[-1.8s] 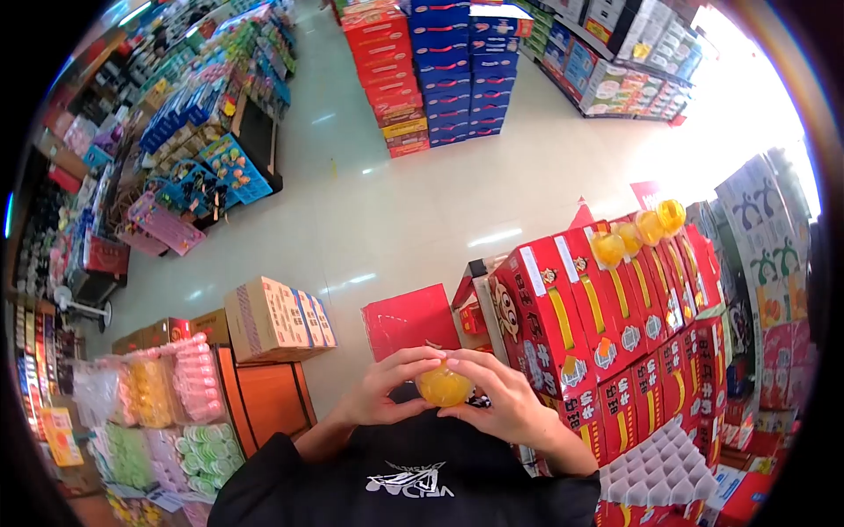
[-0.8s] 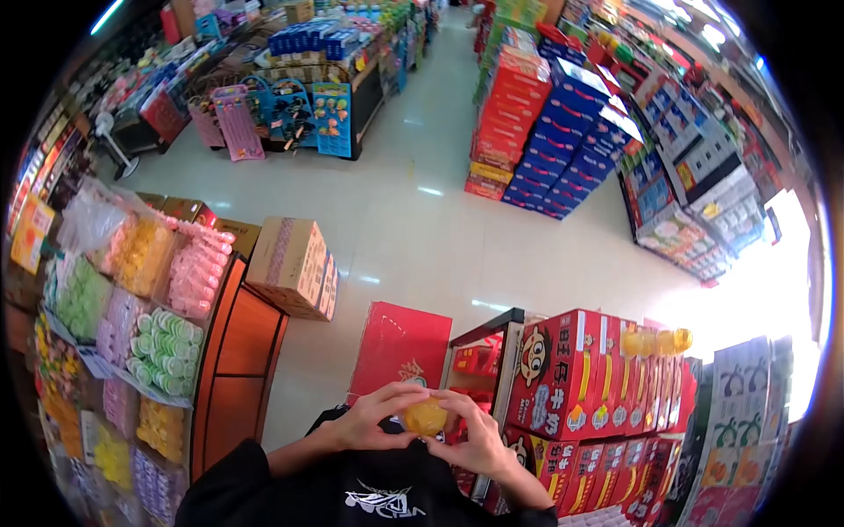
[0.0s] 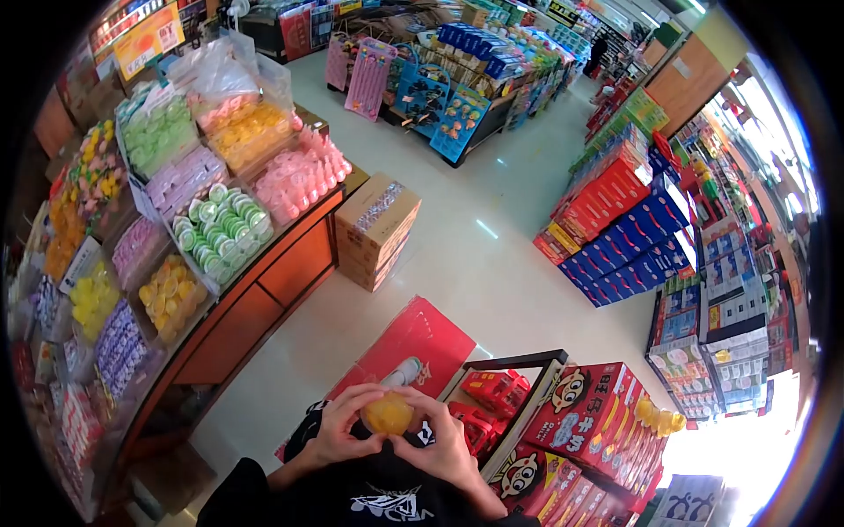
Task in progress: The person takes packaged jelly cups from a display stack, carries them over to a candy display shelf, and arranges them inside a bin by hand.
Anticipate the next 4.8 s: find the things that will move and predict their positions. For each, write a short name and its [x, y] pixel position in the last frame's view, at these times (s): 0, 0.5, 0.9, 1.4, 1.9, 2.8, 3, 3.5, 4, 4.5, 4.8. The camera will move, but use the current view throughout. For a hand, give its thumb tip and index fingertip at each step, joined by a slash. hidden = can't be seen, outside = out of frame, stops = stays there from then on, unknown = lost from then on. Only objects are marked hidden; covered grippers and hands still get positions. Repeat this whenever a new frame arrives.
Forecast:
orange jelly cup: [388, 415] [349, 415] [314, 374] [275, 315] [225, 284] [168, 312] [158, 312] stops
left hand: [384, 436]/[379, 392] [347, 437]/[331, 396] [308, 395]/[291, 354] [264, 326]/[251, 290] [217, 292]/[204, 266] [162, 322]/[155, 314] [152, 322]/[142, 311] [156, 328]/[146, 314] [157, 326]/[144, 310] stops
right hand: [392, 437]/[409, 395] [355, 436]/[361, 394] [317, 395]/[318, 349] [274, 327]/[276, 285] [225, 290]/[219, 260] [160, 317]/[154, 300] [156, 319]/[151, 302] [156, 320]/[153, 304] [158, 320]/[151, 309] [155, 320]/[150, 301] [166, 330]/[163, 314]

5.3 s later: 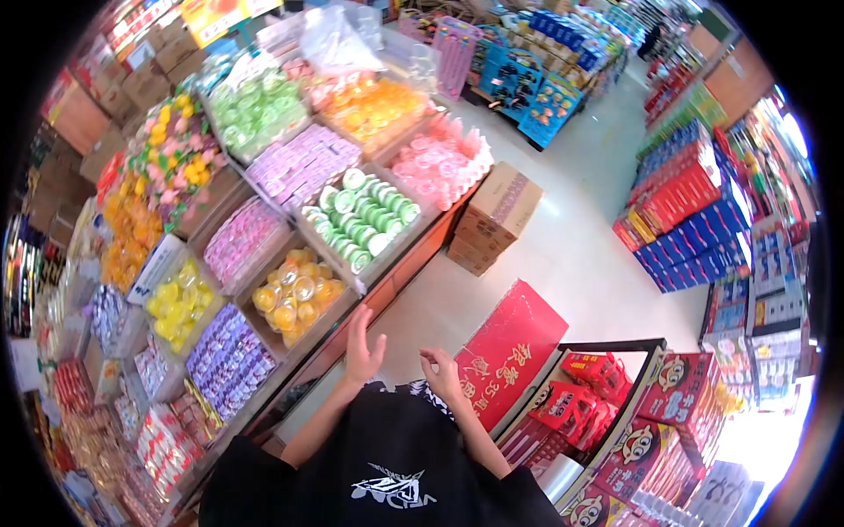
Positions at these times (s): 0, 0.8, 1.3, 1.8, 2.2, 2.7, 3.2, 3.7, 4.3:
left hand: [382, 336]/[368, 310] [527, 391]/[535, 384] [550, 382]/[554, 379] [582, 309]/[586, 312] [604, 309]/[608, 312] [713, 373]/[719, 371] [715, 388]/[725, 383] [715, 388]/[724, 383] [712, 395]/[725, 392]
right hand: [423, 359]/[423, 351] [522, 398]/[524, 385] [541, 389]/[547, 376] [577, 324]/[586, 316] [638, 339]/[644, 336] [711, 388]/[716, 389] [713, 394]/[723, 401] [713, 392]/[724, 400] [714, 400]/[721, 405]

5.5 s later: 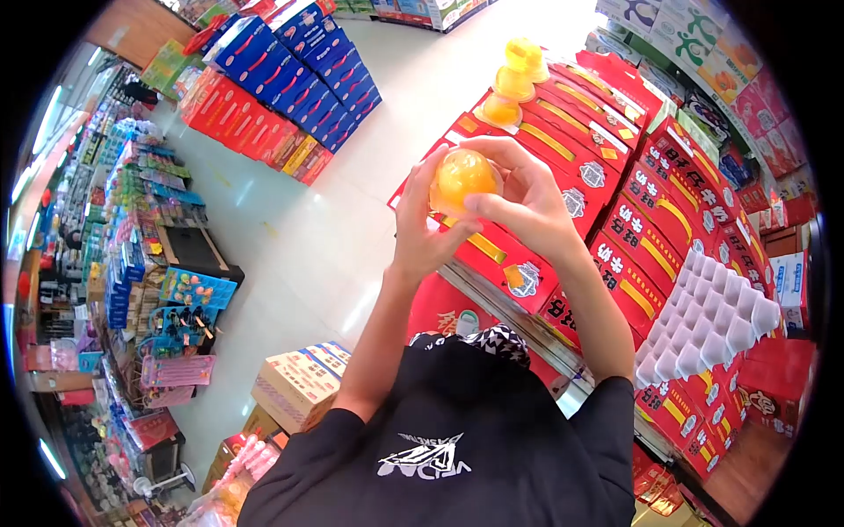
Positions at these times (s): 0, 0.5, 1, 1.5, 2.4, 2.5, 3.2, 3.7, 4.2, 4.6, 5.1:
orange jelly cup: [466, 183] [460, 227] [436, 296] [393, 390] [346, 515] outside outside outside outside outside [299, 526]
left hand: [488, 220]/[444, 149] [464, 261]/[434, 177] [443, 320]/[420, 242] [398, 407]/[368, 349] outside/[309, 513] outside outside outside outside outside outside
right hand: [471, 198]/[464, 149] [486, 235]/[463, 176] [470, 302]/[446, 245] [417, 399]/[384, 341] outside/[320, 489] outside/[315, 503] outside outside outside [338, 524]/[311, 522] [306, 522]/[288, 522]

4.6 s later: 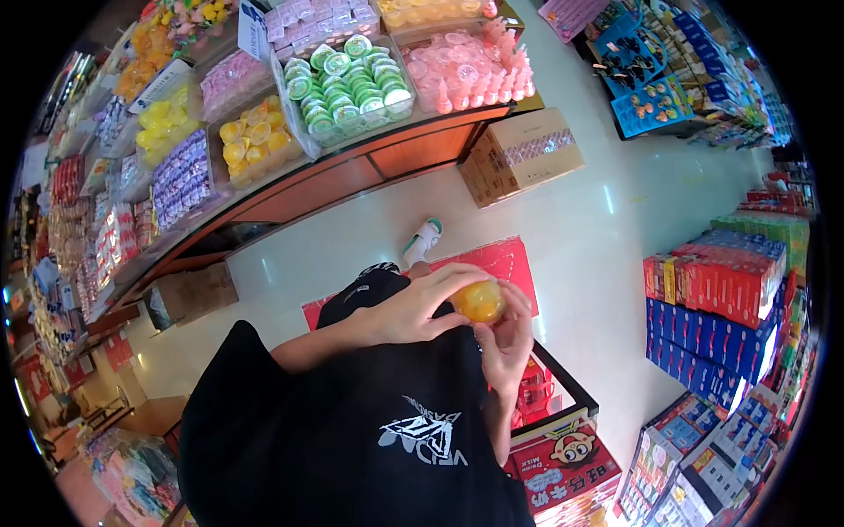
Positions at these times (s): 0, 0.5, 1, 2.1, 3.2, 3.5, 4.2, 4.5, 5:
orange jelly cup: [479, 299] [461, 183] [374, 146] [250, 129] [251, 116] stops
left hand: [470, 326]/[487, 277] [459, 201]/[450, 169] [367, 159]/[360, 127] [244, 143]/[238, 124] [232, 134]/[225, 118] [237, 130]/[230, 115] stops
right hand: [477, 323]/[503, 287] [467, 205]/[478, 164] [383, 161]/[385, 125] [253, 136]/[251, 115] [250, 123]/[249, 103] stops

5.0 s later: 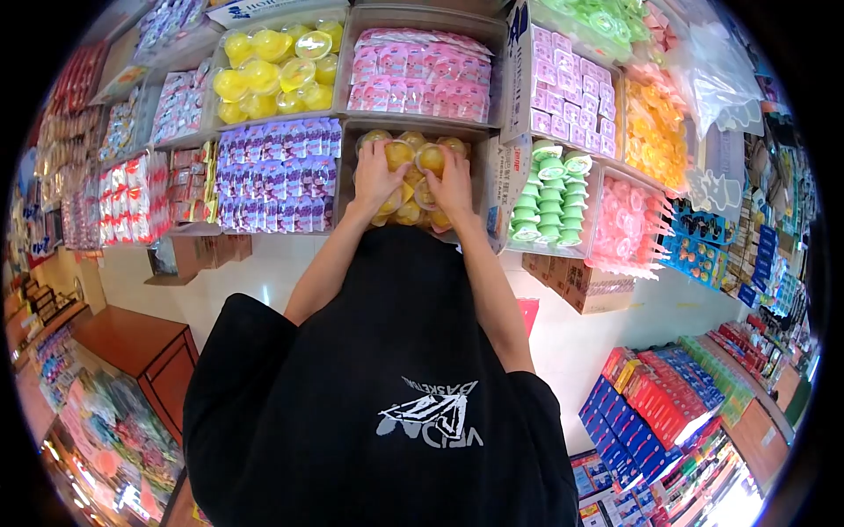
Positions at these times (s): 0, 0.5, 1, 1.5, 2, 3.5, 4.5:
orange jelly cup: [389, 200] [389, 200] [389, 200] [385, 198] [381, 196] [387, 176] hidden
orange jelly cup: [397, 154] [393, 156] [385, 162] [415, 189] [413, 190] [415, 193] hidden
left hand: [408, 163]/[391, 140] [401, 166]/[385, 142] [395, 176]/[377, 148] [414, 205]/[417, 175] [389, 207]/[380, 182] [379, 188]/[372, 174] [501, 301]/[512, 289]
right hand: [428, 172]/[440, 145] [423, 171]/[434, 144] [416, 171]/[430, 140] [424, 208]/[429, 181] [417, 207]/[424, 179] [418, 221]/[429, 192] [509, 333]/[520, 321]

